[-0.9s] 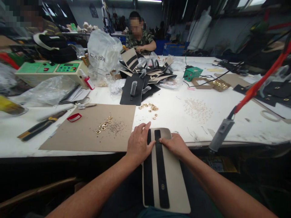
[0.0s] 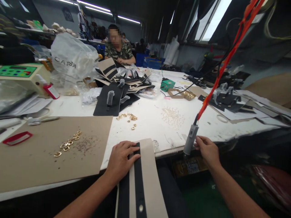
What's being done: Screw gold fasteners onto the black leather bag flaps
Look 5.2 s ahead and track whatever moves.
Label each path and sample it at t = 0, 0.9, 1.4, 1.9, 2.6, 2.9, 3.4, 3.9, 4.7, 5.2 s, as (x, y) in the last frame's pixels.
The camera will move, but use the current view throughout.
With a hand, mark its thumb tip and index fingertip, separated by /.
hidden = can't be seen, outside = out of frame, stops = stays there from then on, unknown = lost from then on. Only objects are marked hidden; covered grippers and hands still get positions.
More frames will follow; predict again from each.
black leather flap with striped beige back: (141, 182) (140, 189) (140, 196) (139, 198) (140, 199) (140, 198) (142, 193) (142, 193) (139, 193) (138, 193)
grey electric screwdriver: (191, 139) (191, 139) (191, 139) (191, 139) (191, 139) (191, 139) (193, 140) (165, 130) (150, 131) hidden
right hand: (195, 137)/(195, 138) (183, 131)/(183, 132) (167, 153)/(170, 153) (136, 153)/(139, 157) (138, 153)/(141, 156) (140, 151)/(143, 154) (184, 144)/(191, 144) (149, 134)/(150, 130) (134, 138)/(138, 143) unknown

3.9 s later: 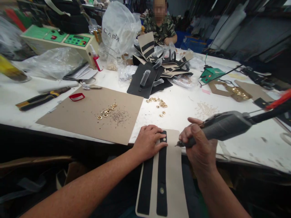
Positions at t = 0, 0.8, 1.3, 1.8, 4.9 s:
black leather flap with striped beige back: (162, 176) (160, 174) (160, 174) (161, 177) (166, 166)
grey electric screwdriver: (221, 128) (196, 123) hidden hidden (264, 182)
left hand: (167, 144)/(166, 137) (167, 144)/(166, 138) (166, 143)/(165, 138) (166, 143)/(166, 138) (167, 174)/(168, 159)
right hand: (193, 125)/(192, 121) (170, 123)/(173, 130) unknown

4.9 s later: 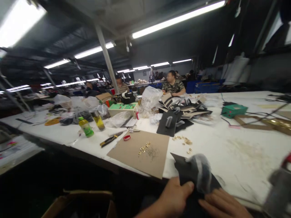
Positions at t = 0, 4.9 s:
right hand: (206, 205)/(194, 201) (149, 143)/(146, 143)

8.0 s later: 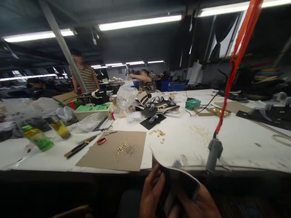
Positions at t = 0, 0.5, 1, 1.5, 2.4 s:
black leather flap with striped beige back: (175, 185) (181, 217) (171, 185) (166, 171) (170, 174)
right hand: (173, 184)/(166, 171) outside/(178, 203) unknown

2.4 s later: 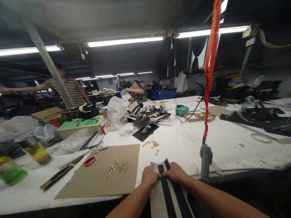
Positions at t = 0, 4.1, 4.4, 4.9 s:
black leather flap with striped beige back: (168, 193) (167, 191) (172, 208) (170, 212)
left hand: (160, 178)/(159, 172) (164, 182)/(162, 173) (166, 181)/(163, 172) (166, 179)/(163, 172)
right hand: (166, 176)/(164, 175) (215, 152)/(214, 152) (204, 160)/(206, 161) (163, 172)/(165, 176)

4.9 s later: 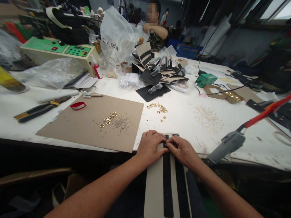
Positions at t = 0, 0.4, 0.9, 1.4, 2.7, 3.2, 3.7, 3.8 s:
black leather flap with striped beige back: (167, 180) (166, 179) (167, 176) (167, 178) (167, 176) (165, 174) (167, 178) (169, 181)
grey electric screwdriver: (226, 148) (226, 148) (226, 148) (226, 148) (196, 124) (197, 123) stops
right hand: (168, 143)/(168, 147) (168, 142)/(168, 145) (202, 147)/(203, 150) (216, 148)/(218, 144) (174, 127)/(177, 131) unknown

